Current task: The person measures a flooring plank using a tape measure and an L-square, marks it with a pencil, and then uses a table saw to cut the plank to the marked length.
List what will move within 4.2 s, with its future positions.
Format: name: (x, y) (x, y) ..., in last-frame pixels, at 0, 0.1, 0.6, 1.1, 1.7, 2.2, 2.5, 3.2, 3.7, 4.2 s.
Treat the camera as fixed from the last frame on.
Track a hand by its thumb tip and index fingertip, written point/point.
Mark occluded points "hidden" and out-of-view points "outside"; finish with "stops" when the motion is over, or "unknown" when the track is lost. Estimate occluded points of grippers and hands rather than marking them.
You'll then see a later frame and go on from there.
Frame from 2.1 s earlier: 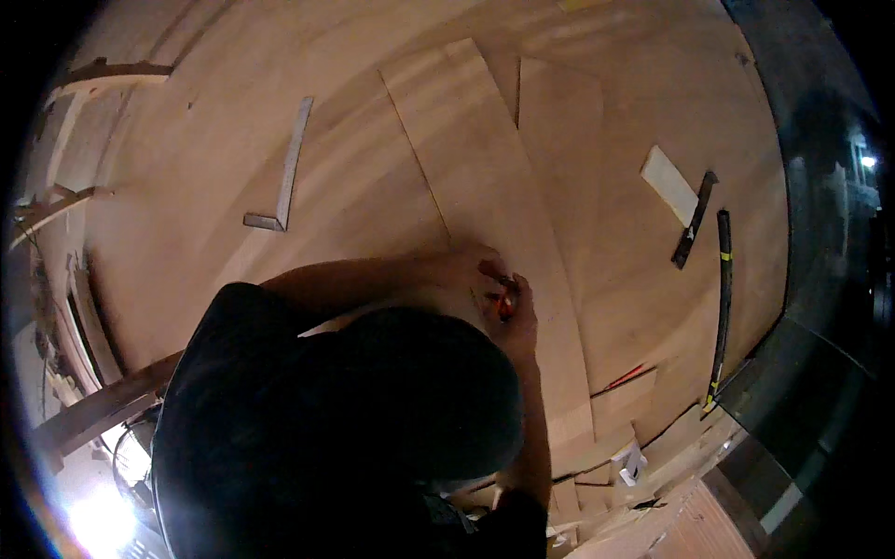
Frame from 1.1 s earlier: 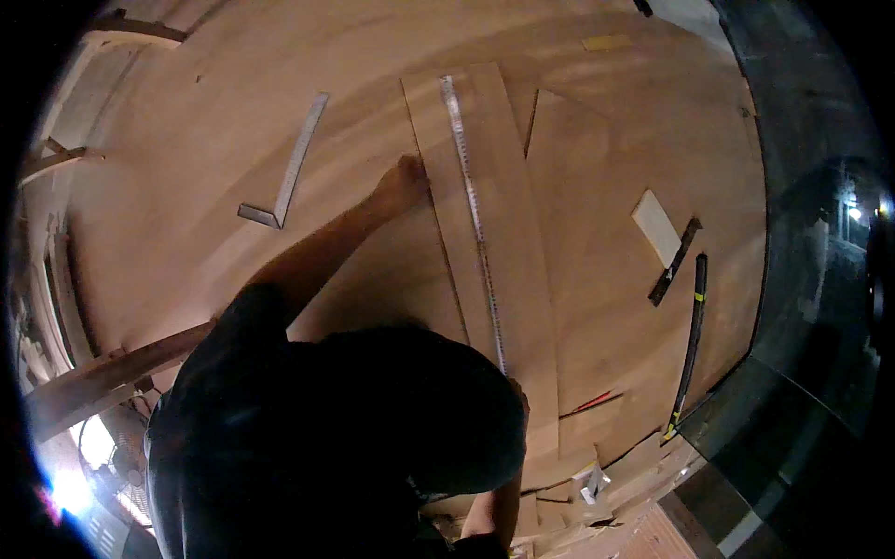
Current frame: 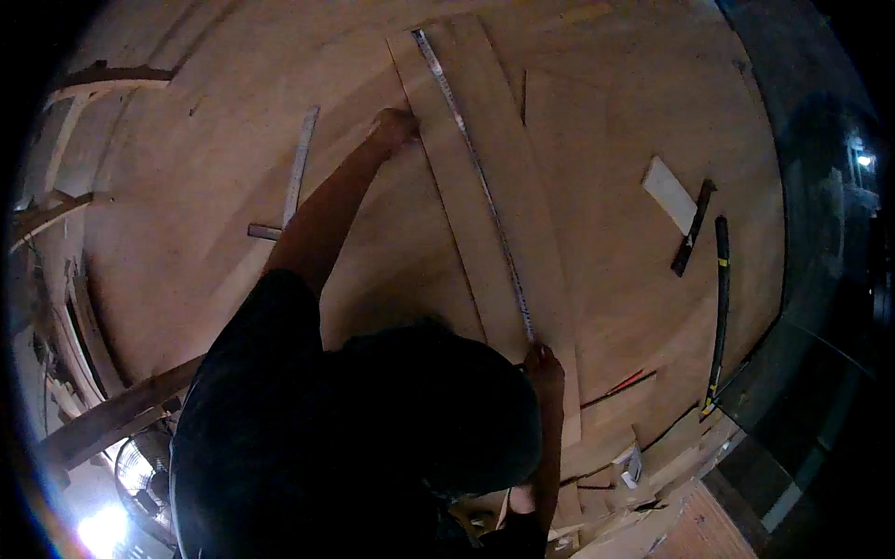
red tape measure: (538, 354) (539, 358) (536, 346) (548, 368) (553, 406) (549, 411) (547, 417) stops
long wooden plank: (495, 210) (498, 211) (499, 205) (485, 261) stops
left hand: (414, 135)/(410, 130) (418, 126)/(415, 129) (423, 122)/(418, 123) (502, 215)/(509, 206) (509, 256)/(516, 252) (524, 313)/(530, 309) (525, 309)/(531, 306) (528, 313)/(536, 312) stops
right hand: (533, 350)/(540, 347) (534, 354)/(540, 351) (532, 343)/(536, 341) (538, 371)/(548, 360) (535, 403)/(544, 396) (538, 405)/(549, 406) (524, 402)/(533, 392) (531, 369)/(537, 367) stops

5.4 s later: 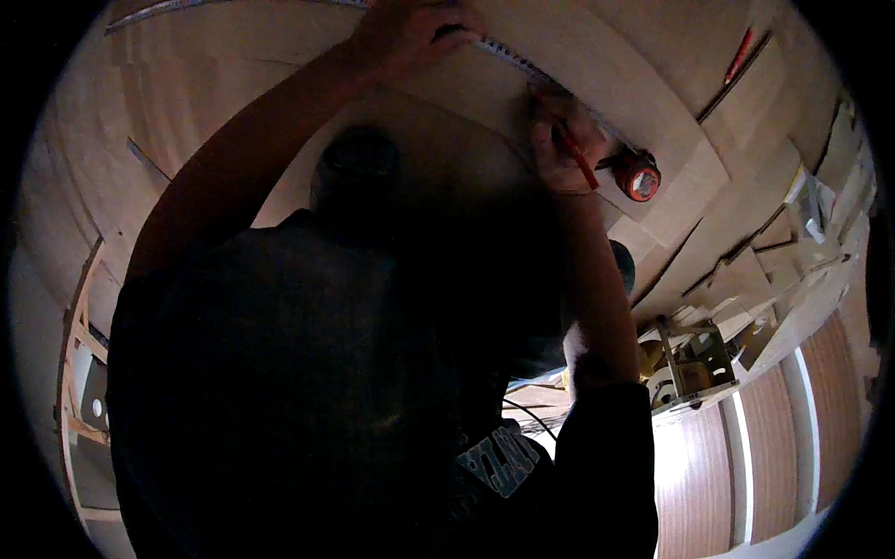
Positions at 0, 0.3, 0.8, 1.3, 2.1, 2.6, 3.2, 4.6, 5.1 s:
red tape measure: (638, 176) (637, 176) (625, 147) (671, 215) (629, 278) (600, 315) (600, 315) (600, 315) hidden
metal L-square: (150, 159) (150, 159) (150, 159) (156, 175) (474, 36) (501, 44) (506, 39) (503, 53) (499, 62)
red pencil: (572, 145) (567, 142) (633, 160) (624, 222) (602, 312) (588, 260) (591, 265) (595, 261) (597, 261)
left hand: (466, 34)/(474, 23) (463, 34)/(472, 23) (470, 35)/(480, 22) (202, 173)/(173, 162) (399, 100)/(416, 74) (425, 107)/(441, 77) (438, 116)/(495, 61) (435, 121)/(492, 70) (437, 125)/(493, 74)
right hand: (539, 113)/(543, 100) (537, 112)/(543, 100) (621, 162)/(643, 134) (683, 208)/(695, 216) (620, 286)/(650, 285) (587, 247)/(610, 235) (594, 241)/(610, 225) (596, 263)/(596, 250) (596, 262)/(597, 251)

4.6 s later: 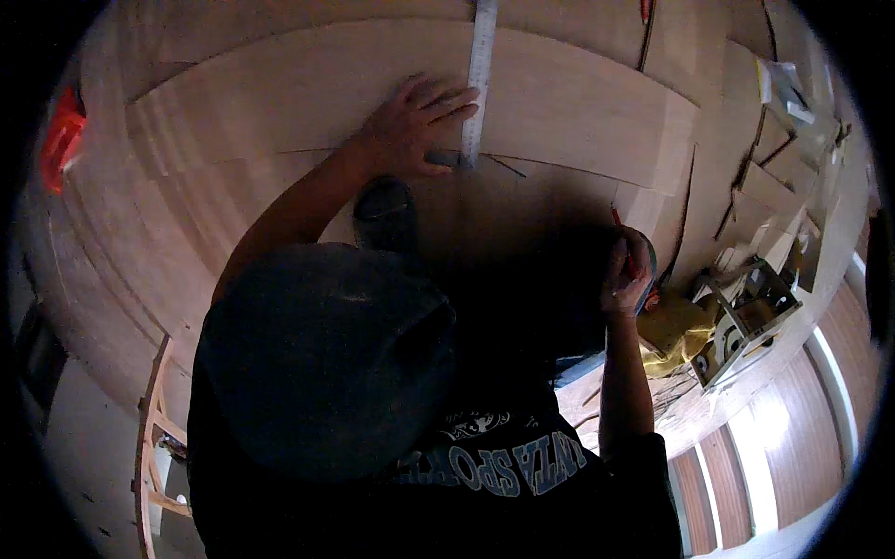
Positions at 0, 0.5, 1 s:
red pencil: (624, 240) (626, 240) (561, 142)
right hand: (624, 241)/(621, 230) (624, 241)/(623, 231) (563, 155)/(564, 129)

